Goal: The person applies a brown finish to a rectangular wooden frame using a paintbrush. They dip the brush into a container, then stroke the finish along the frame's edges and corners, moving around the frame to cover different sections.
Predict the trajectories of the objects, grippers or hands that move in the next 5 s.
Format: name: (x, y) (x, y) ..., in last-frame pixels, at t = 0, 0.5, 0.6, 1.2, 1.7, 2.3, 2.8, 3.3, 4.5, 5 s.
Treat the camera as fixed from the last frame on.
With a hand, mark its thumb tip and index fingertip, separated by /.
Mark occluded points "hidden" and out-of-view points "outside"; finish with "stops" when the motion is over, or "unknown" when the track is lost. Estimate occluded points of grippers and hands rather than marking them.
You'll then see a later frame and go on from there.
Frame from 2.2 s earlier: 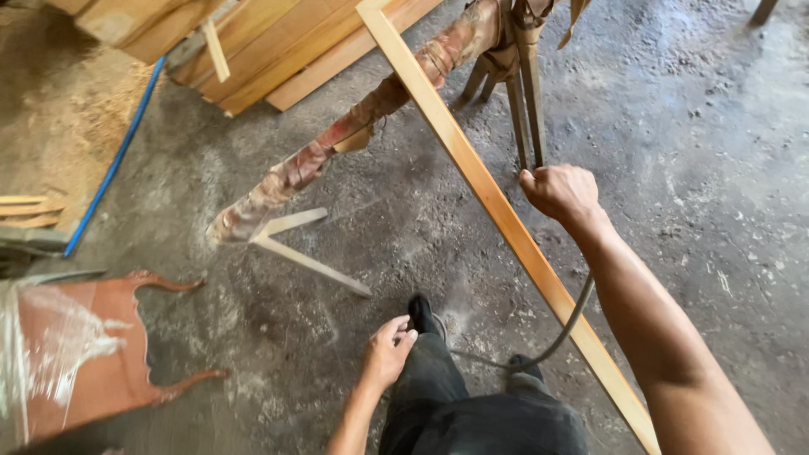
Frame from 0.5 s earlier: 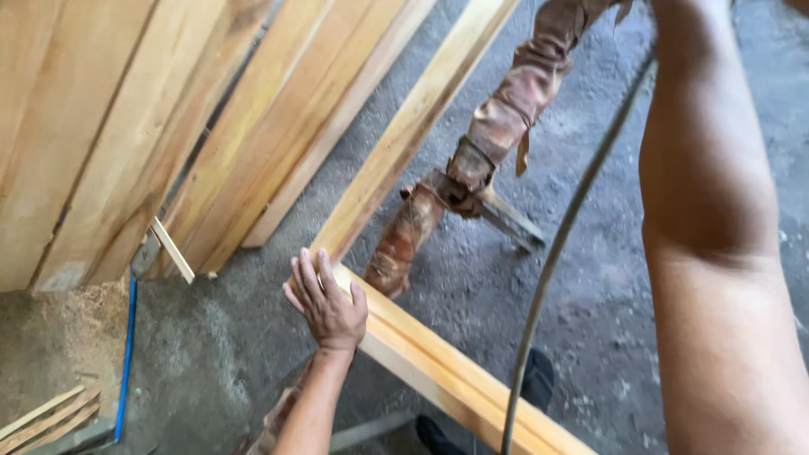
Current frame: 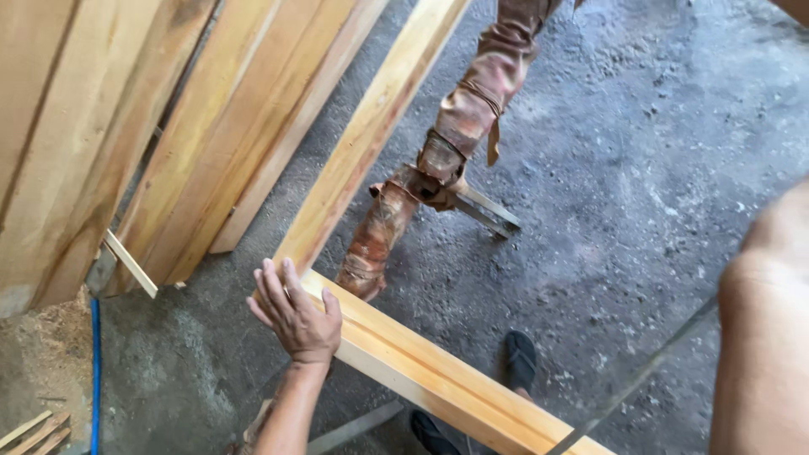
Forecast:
grey air hose: hidden (567, 353) (580, 339) outside outside outside outside hidden outside outside
left hand: (326, 285)/(283, 257) (326, 293)/(285, 264) (325, 286)/(283, 257) (314, 288)/(276, 266) outside/(548, 446) outside outside outside outside outside

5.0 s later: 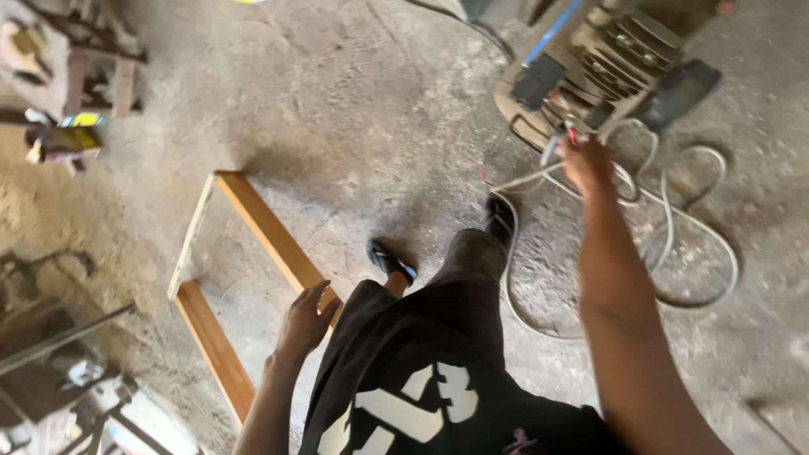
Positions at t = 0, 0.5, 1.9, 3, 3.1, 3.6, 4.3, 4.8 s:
rectangular tin of brown finish: hidden hidden hidden (53, 140) (53, 140) (53, 140) (49, 144) (4, 161)
wide paintbrush with black-tipped handle: hidden hidden hidden (29, 150) (29, 150) (29, 150) outside outside
left hand: (337, 300)/(326, 280) (334, 303)/(325, 284) (112, 256)/(121, 256) outside/(9, 223) outside/(1, 218) (23, 179)/(38, 183) (53, 159)/(60, 160) (7, 179)/(8, 173)
right hand: (561, 137)/(584, 135) (548, 131)/(576, 131) (216, 85)/(230, 84) outside outside outside outside outside

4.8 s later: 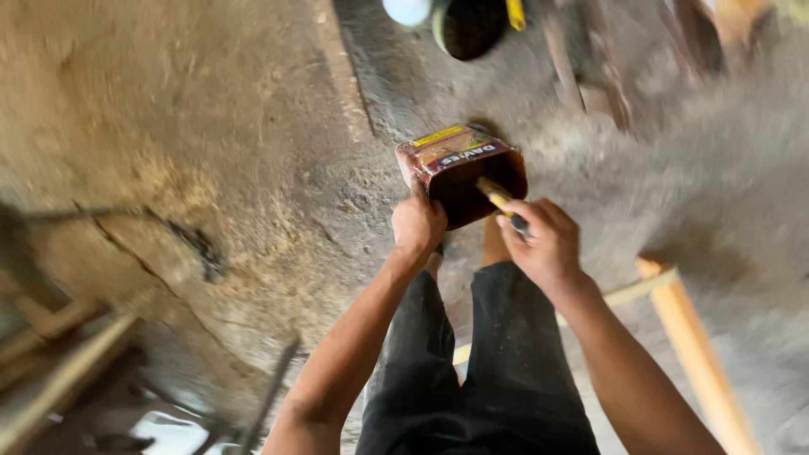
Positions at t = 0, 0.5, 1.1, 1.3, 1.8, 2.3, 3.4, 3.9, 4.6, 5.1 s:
rectangular tin of brown finish: (465, 174) (595, 284) (671, 388) (661, 396) (656, 398) (773, 441) outside outside outside outside
wide paintbrush with black-tipped handle: (501, 201) (636, 326) (660, 453) outside outside outside outside outside outside outside
left hand: (433, 206)/(407, 178) (564, 282)/(568, 264) (685, 388)/(700, 374) (688, 401)/(692, 395) (696, 401)/(689, 389) outside/(802, 449) outside outside outside outside
right hand: (504, 224)/(510, 212) (643, 340)/(649, 338) outside outside outside outside outside outside outside outside

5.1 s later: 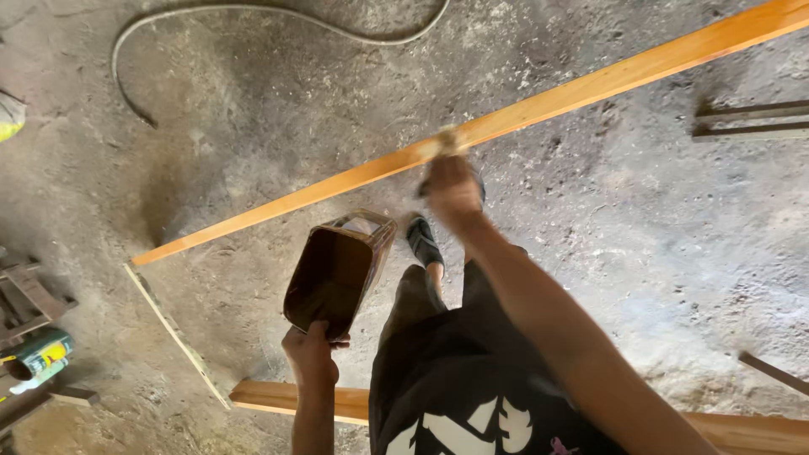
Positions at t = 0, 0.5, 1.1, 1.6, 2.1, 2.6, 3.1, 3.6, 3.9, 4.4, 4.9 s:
rectangular tin of brown finish: (335, 276) (323, 297) (357, 283) (386, 279) (428, 260) (484, 249) (523, 239) (571, 220) (607, 206) (741, 197) outside
wide paintbrush with black-tipped handle: (447, 152) (446, 172) (448, 202) (521, 174) hidden hidden hidden outside outside outside outside
left hand: (322, 317)/(332, 313) (314, 327)/(320, 321) (327, 314)/(333, 309) (343, 306)/(348, 301) (372, 292)/(376, 286) (412, 279)/(416, 274) (441, 262)/(444, 260) (476, 230)/(477, 217) (500, 227)/(501, 212) (590, 239)/(589, 227) (697, 227)/(694, 220)
right hand: (434, 176)/(437, 162) (466, 170)/(462, 169) (456, 188)/(448, 193) (524, 170)/(517, 168) unknown

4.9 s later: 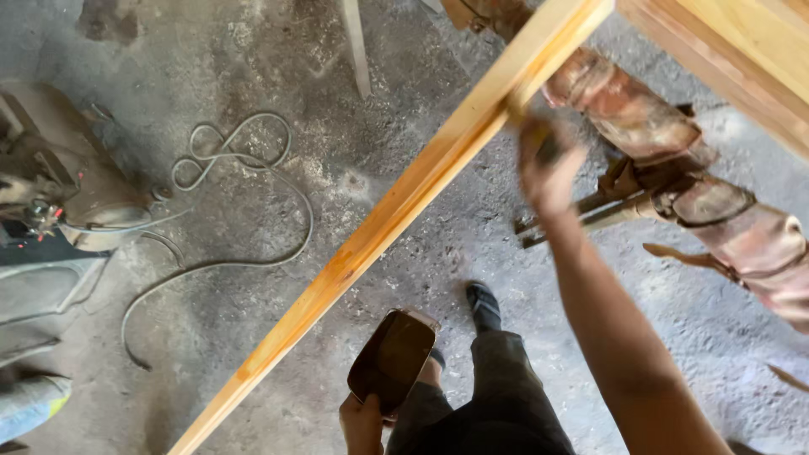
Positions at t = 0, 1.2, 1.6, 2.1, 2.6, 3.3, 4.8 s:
rectangular tin of brown finish: (393, 360) (487, 241) (490, 240) (492, 232) stops
wide paintbrush with black-tipped handle: (533, 129) (493, 236) (488, 238) (487, 230) stops
left hand: (376, 393)/(383, 384) (468, 259)/(471, 257) (477, 255)/(462, 251) (377, 383)/(365, 370) outside outside outside
right hand: (556, 113)/(569, 108) (510, 256)/(509, 253) (500, 253)/(512, 257) (499, 316)/(503, 311) (287, 402)/(293, 394) outside outside

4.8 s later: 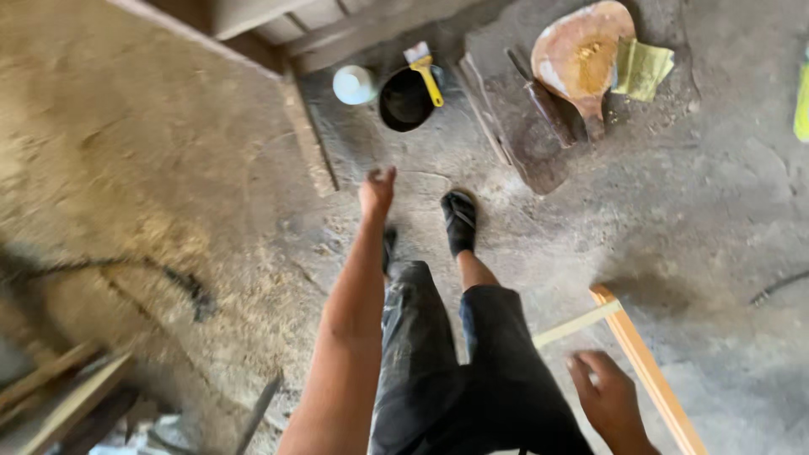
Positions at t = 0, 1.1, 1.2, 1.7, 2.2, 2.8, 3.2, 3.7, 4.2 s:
round green and yellow paint can: (407, 99) (494, 292) (545, 338) outside outside outside outside outside outside
small yellow paintbrush: (426, 73) (479, 218) (520, 224) (674, 435) outside outside outside outside outside
left hand: (395, 166)/(378, 168) (477, 329)/(475, 312) (548, 405)/(535, 392) outside outside outside outside outside outside
right hand: (572, 367)/(576, 361) outside outside outside outside outside outside outside outside

